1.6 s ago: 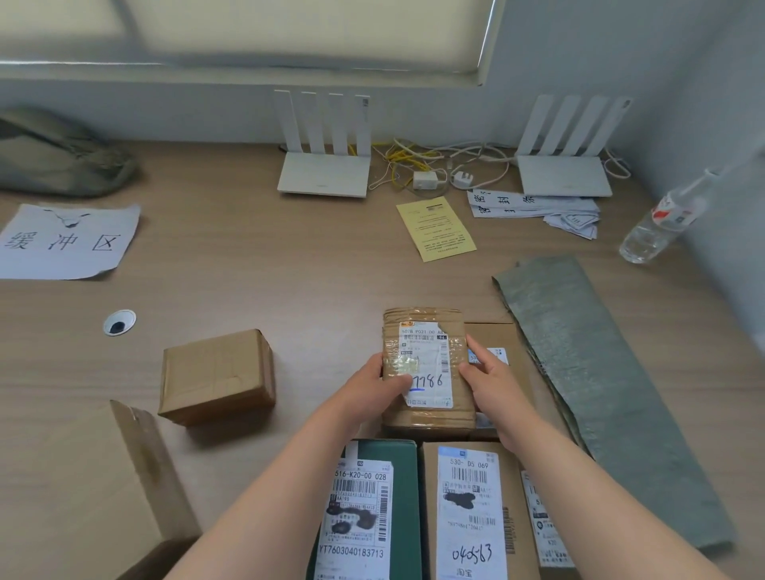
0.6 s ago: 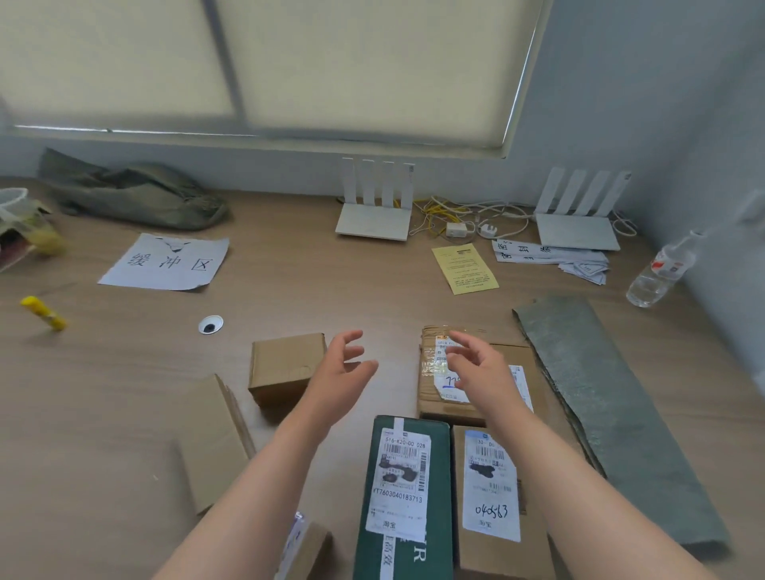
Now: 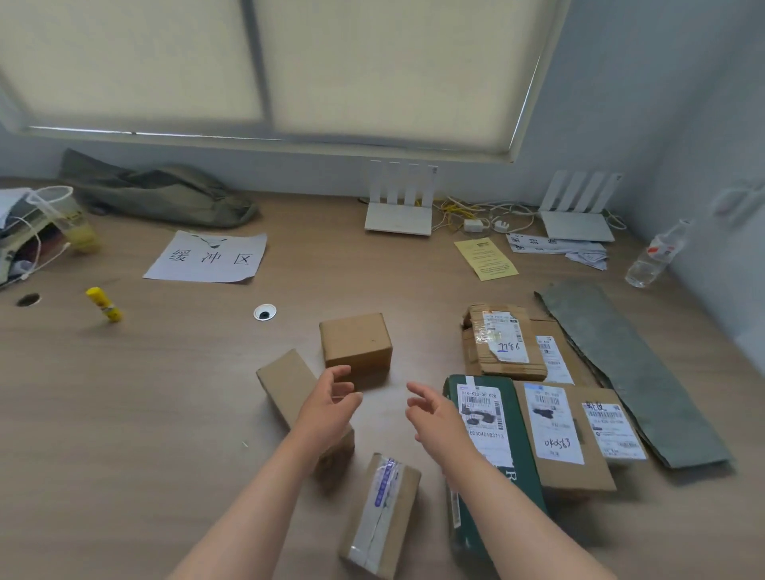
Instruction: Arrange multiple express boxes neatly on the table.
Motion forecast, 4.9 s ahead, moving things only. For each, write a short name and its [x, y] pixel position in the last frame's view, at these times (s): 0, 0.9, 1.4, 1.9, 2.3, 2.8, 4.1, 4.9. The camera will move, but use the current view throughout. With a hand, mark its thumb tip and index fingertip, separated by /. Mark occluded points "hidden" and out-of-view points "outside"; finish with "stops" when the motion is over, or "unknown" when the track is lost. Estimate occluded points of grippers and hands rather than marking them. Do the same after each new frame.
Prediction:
small narrow cardboard box with blue-printed tape: [381, 514] [382, 510] [384, 419] [371, 383] [402, 379] [399, 394] [433, 343] [438, 336]
left hand: [358, 391]/[350, 367] [382, 522]/[364, 480] [399, 424]/[361, 391] [360, 387]/[378, 358] [362, 369]/[371, 339] [386, 365]/[366, 344] [424, 348]/[411, 325] [430, 336]/[421, 327]
right hand: [410, 408]/[407, 381] [387, 517]/[392, 484] [404, 423]/[418, 388] [382, 394]/[388, 355] [402, 401]/[425, 353] [415, 426]/[434, 369] [458, 363]/[457, 334] [449, 342]/[442, 332]

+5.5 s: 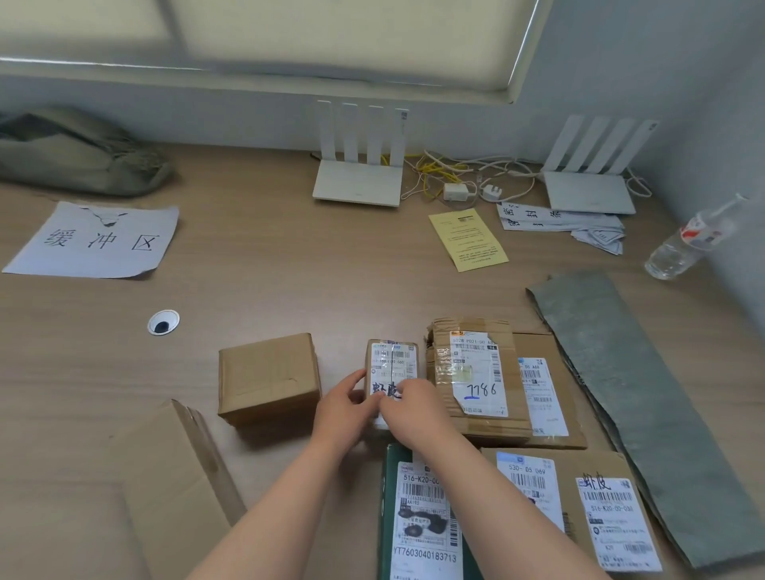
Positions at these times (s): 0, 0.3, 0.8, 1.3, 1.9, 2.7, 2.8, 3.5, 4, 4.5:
small narrow cardboard box with blue-printed tape: [392, 381] [405, 386] stops
squarish cardboard box with white label: [269, 378] [269, 378] [269, 378] [269, 378] [266, 372] [240, 392] [227, 399] [140, 468] [170, 464] [222, 463]
left hand: [384, 395]/[375, 368] [397, 405]/[390, 374] [349, 409]/[345, 379] [204, 393]/[200, 361] [232, 392]/[232, 371] [150, 381]/[181, 390] [122, 383]/[158, 396] [15, 512]/[32, 448] outside/[61, 480] [139, 490]/[136, 470]
right hand: [385, 395]/[386, 405] [398, 403]/[394, 394] [392, 396]/[391, 369] [298, 378]/[306, 353] [292, 387]/[289, 380] [288, 357]/[287, 374] [275, 359]/[278, 382] [202, 497]/[195, 453] [258, 489]/[265, 459] [283, 487]/[285, 461]

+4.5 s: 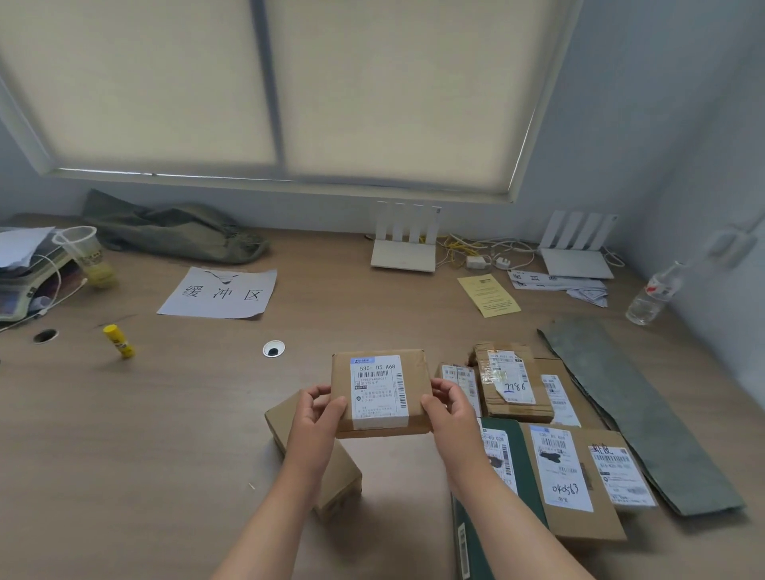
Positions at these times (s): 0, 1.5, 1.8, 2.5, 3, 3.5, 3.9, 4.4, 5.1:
squarish cardboard box with white label: [381, 391] [408, 377] stops
long cardboard box with white label: [327, 460] [327, 460] [327, 460] [327, 460] [296, 455] [300, 407] [314, 391] [325, 388] [312, 376]
left hand: [342, 400]/[338, 392] [390, 387]/[376, 369] [374, 375]/[365, 357] [271, 440]/[261, 423] [288, 460]/[274, 441] [301, 403]/[268, 385] [299, 387]/[299, 363] [286, 381]/[291, 348] [303, 375]/[277, 353]
right hand: [423, 395]/[423, 381] [440, 385]/[440, 382] [418, 370]/[416, 356] [316, 419]/[325, 399] [313, 436]/[298, 426] [300, 405]/[331, 364] [329, 378]/[322, 362] [353, 380]/[338, 378] [335, 409]/[321, 392]

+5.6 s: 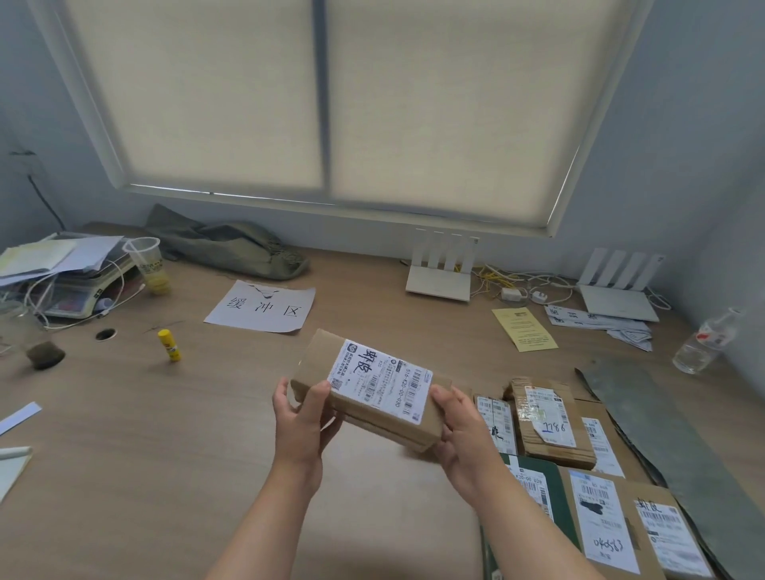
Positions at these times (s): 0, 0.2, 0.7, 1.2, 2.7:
long cardboard box with white label: [371, 389] [398, 394] [419, 409] [442, 411] [453, 487]
left hand: [330, 382]/[302, 370] [366, 409]/[357, 398] [378, 432]/[369, 403] [429, 438]/[427, 395] [444, 509]/[452, 481]
right hand: [429, 393]/[429, 387] [431, 393]/[434, 397] [457, 390]/[460, 383] [449, 409]/[435, 400] [462, 494]/[464, 480]

